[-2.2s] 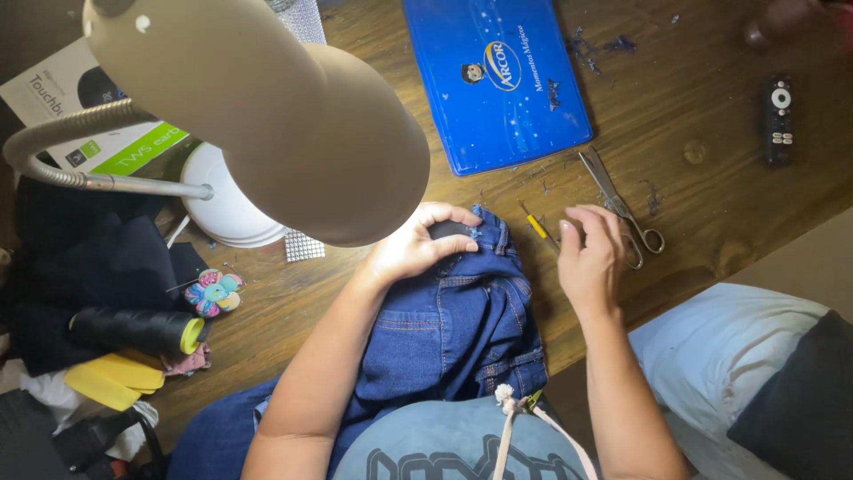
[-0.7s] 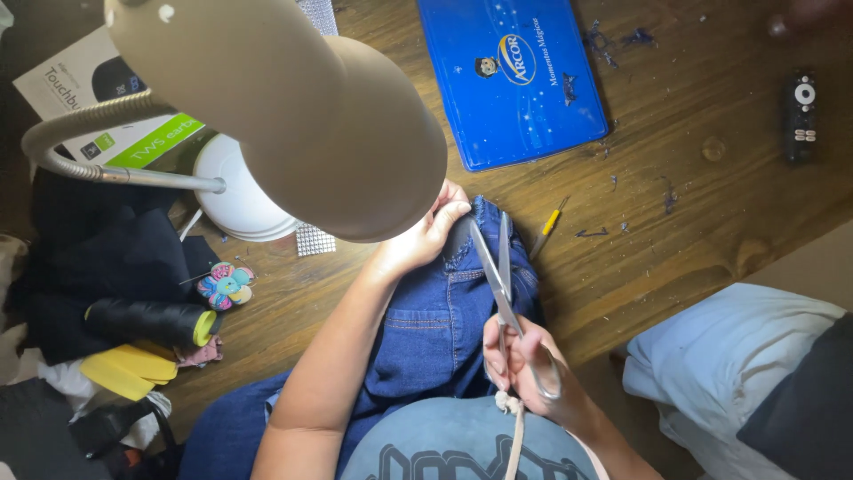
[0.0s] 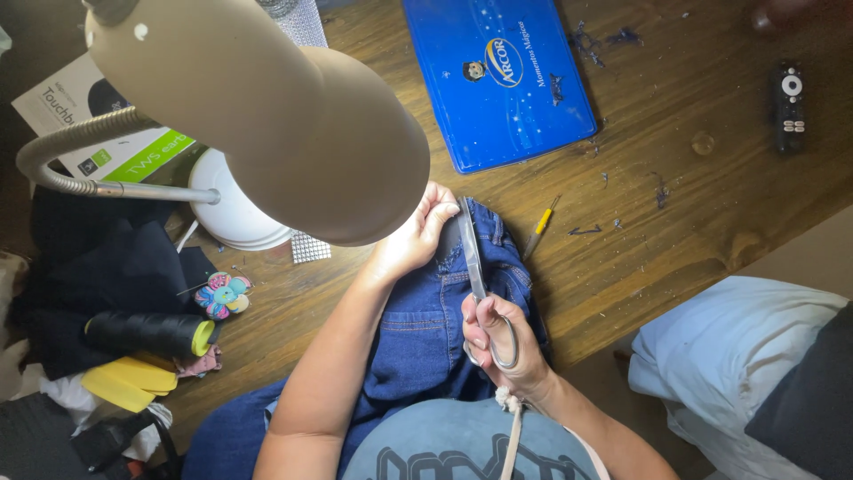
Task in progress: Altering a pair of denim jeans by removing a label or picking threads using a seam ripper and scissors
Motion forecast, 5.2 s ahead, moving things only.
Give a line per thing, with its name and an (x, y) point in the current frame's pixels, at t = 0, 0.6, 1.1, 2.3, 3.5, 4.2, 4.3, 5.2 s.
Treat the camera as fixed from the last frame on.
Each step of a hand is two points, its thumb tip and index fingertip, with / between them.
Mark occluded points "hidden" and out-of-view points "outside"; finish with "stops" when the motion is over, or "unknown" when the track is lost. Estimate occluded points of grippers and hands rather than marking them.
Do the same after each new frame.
blue denim jeans: (420, 329) (442, 326) (449, 332) (403, 362) stops
metal scissors: (478, 287) (701, 199) stops
yellow seam ripper: (542, 224) (542, 224) (542, 224) (485, 250) (475, 240) stops
left hand: (451, 202)/(447, 216) (472, 255)/(451, 241) (448, 252)/(444, 246) (424, 283)/(425, 205) (429, 279)/(432, 228) (431, 274)/(432, 234) (431, 274)/(431, 234) (433, 273)/(428, 197)
right hand: (486, 300)/(469, 319) (707, 222)/(710, 209) (606, 205)/(665, 192) (472, 242)/(467, 248) (457, 234)/(466, 239) stops

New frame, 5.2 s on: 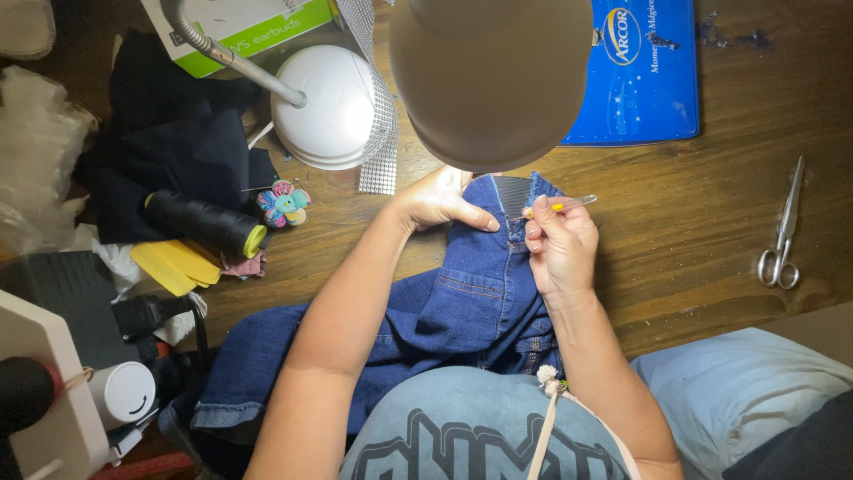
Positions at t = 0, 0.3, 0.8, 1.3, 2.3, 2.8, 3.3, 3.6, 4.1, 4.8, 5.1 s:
blue denim jeans: (453, 309) (453, 309) (452, 309) (454, 310) (451, 310) (457, 290) (445, 318) (443, 306) (450, 301) stops
yellow seam ripper: (560, 205) (554, 205) (546, 208) (548, 209) (558, 199) (656, 204) (657, 195) stops
silver rhinestone mesh ribbon: (382, 144) (382, 144) (382, 144) (382, 144) (382, 144) (382, 144) (382, 144) (376, 144) (436, 166) (500, 183) (494, 178)
left hand: (503, 229)/(515, 152) (502, 228)/(514, 153) (502, 235)/(506, 162) (504, 229)/(508, 149) (498, 216)/(507, 152) (497, 155)/(497, 137) (534, 295)/(520, 273) (385, 182)/(350, 178) (445, 217)/(454, 209) (501, 194)/(490, 177) (491, 184)/(492, 189)
right hand: (541, 193)/(546, 202) (536, 194)/(540, 203) (534, 194)/(535, 205) (539, 195)/(540, 206) (539, 187)/(545, 194) (643, 202)/(653, 205) (487, 216)/(511, 163) (524, 226)/(549, 187) (532, 247)/(535, 231) (523, 168)/(533, 136) (751, 215)/(764, 201)

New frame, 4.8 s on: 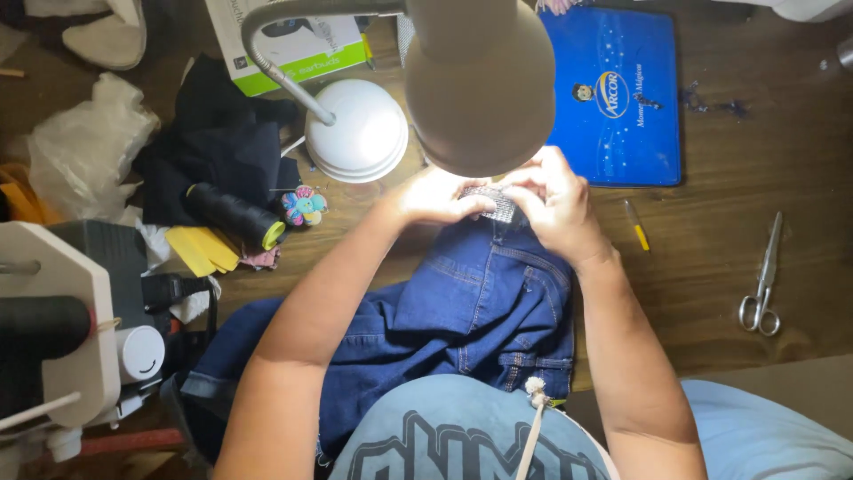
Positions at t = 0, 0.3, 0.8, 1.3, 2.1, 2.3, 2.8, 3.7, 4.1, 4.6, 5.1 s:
metal scissors: (766, 277) (766, 277) (734, 332) (557, 309) (519, 260) (516, 259) (515, 263) (510, 243) (510, 242) (509, 254) (508, 255)
silver rhinestone mesh ribbon: (490, 200) (486, 194) (478, 196) (480, 199) (422, 142) stops
left hand: (491, 210)/(485, 197) (483, 200)/(483, 204) (479, 202)/(455, 213) (484, 196)/(458, 207) (480, 200)/(477, 208) (479, 199)/(475, 207) (477, 202)/(473, 207) (479, 201)/(473, 209) (474, 199)/(472, 207) (473, 188)/(468, 196) (474, 191)/(471, 197)
right hand: (509, 186)/(518, 159) (721, 254)/(733, 242) (717, 368)/(733, 344) (555, 350)/(541, 334) (504, 270)/(498, 279) (496, 275)/(498, 283) (490, 279)/(497, 288) (493, 241)/(490, 259) (494, 239)/(491, 259) (493, 258)/(487, 275) (488, 260)/(492, 282)

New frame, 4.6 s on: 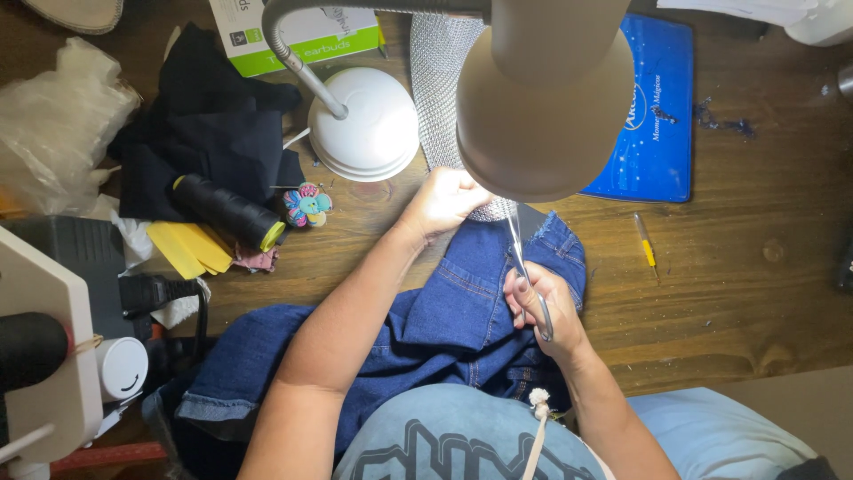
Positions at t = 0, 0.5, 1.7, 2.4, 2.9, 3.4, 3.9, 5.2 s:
metal scissors: (522, 267) (521, 267) (522, 257) (524, 270) (523, 265) (523, 264) (517, 259) (604, 287)
right hand: (516, 276)/(503, 290) (507, 275)/(509, 298) (506, 264)/(510, 285) (507, 283)/(511, 292) (507, 278)/(511, 289) (505, 284)/(512, 294) (502, 269)/(504, 280) (587, 309)/(569, 316)

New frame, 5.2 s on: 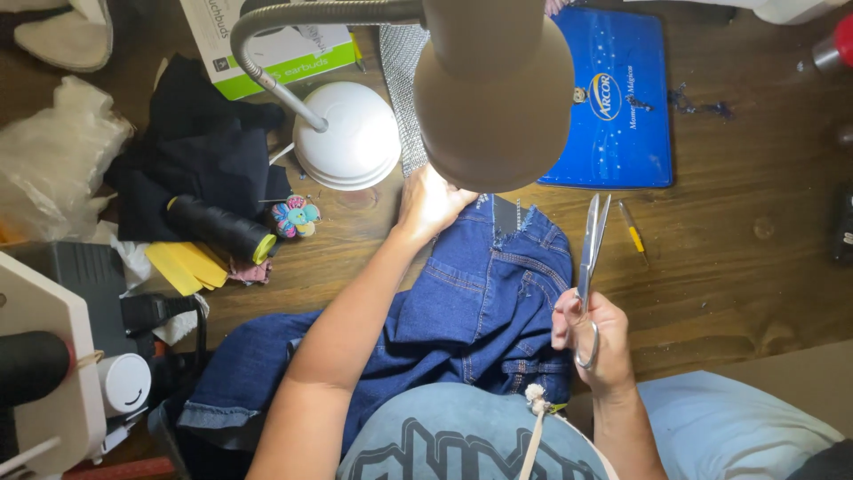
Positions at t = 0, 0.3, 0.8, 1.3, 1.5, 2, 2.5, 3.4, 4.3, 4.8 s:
metal scissors: (586, 273) (600, 253) (605, 245) (631, 246) (619, 231) (596, 226) (558, 301) (551, 285) stops
silver rhinestone mesh ribbon: (411, 144) (427, 192) stops
small rhinestone strip: hidden (514, 219) (540, 236) (564, 256) (556, 253) (540, 253) (538, 235) (536, 236) (538, 240) (531, 249)
left hand: (477, 188)/(462, 186) (515, 215)/(508, 219) (534, 242)/(537, 238) (542, 255)/(546, 238) (544, 272)/(543, 276) (534, 265)/(537, 269) (536, 244)/(537, 253) (533, 248)/(533, 257) (533, 254)/(532, 262) (524, 242)/(524, 251)
right hand: (571, 296)/(556, 304) (546, 277)/(562, 273) (557, 260)/(570, 260) (564, 262)/(587, 260) (559, 256)/(583, 251) (550, 253)/(563, 254) (554, 333)/(535, 326) (537, 317)/(534, 307) (536, 322)/(539, 323) (535, 332)/(540, 325)

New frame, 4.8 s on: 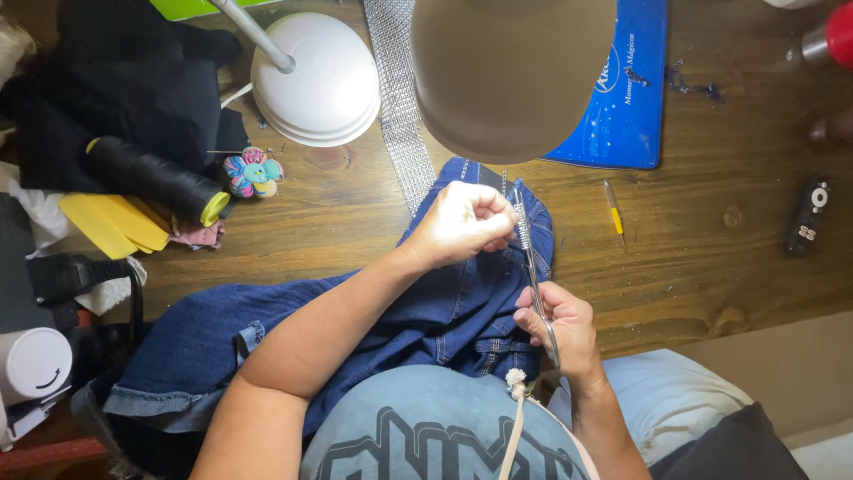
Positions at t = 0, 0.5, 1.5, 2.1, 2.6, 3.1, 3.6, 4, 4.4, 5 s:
metal scissors: (532, 267) (537, 267) (536, 270) (538, 269) (538, 268) (565, 292) (608, 256) (610, 249) (611, 269) (612, 299)
silver rhinestone mesh ribbon: (408, 157) (408, 157) (408, 157) (408, 157) (408, 157) (408, 157) (408, 157) (408, 157) (396, 125) (440, 174)
small rhinestone strip: (522, 227) (530, 237) (527, 239) (534, 248) (533, 247) (519, 224) hidden hidden hidden hidden
left hand: (516, 218)/(515, 228) (521, 231)/(521, 239) (519, 220)/(518, 230) (528, 232)/(524, 240) (528, 231)/(525, 240) (511, 206)/(514, 214) (521, 164)/(519, 169) (491, 161)/(487, 160) (436, 177)/(435, 147) (457, 117)/(447, 88)
right hand: (515, 312)/(520, 305) (524, 301)/(520, 293) (517, 303)/(520, 303) (529, 298)/(518, 295) (526, 296)/(521, 301) (550, 327)/(552, 316) (604, 292)/(617, 270) (615, 266)/(612, 243) (535, 162)/(515, 153) (564, 183)/(565, 172)

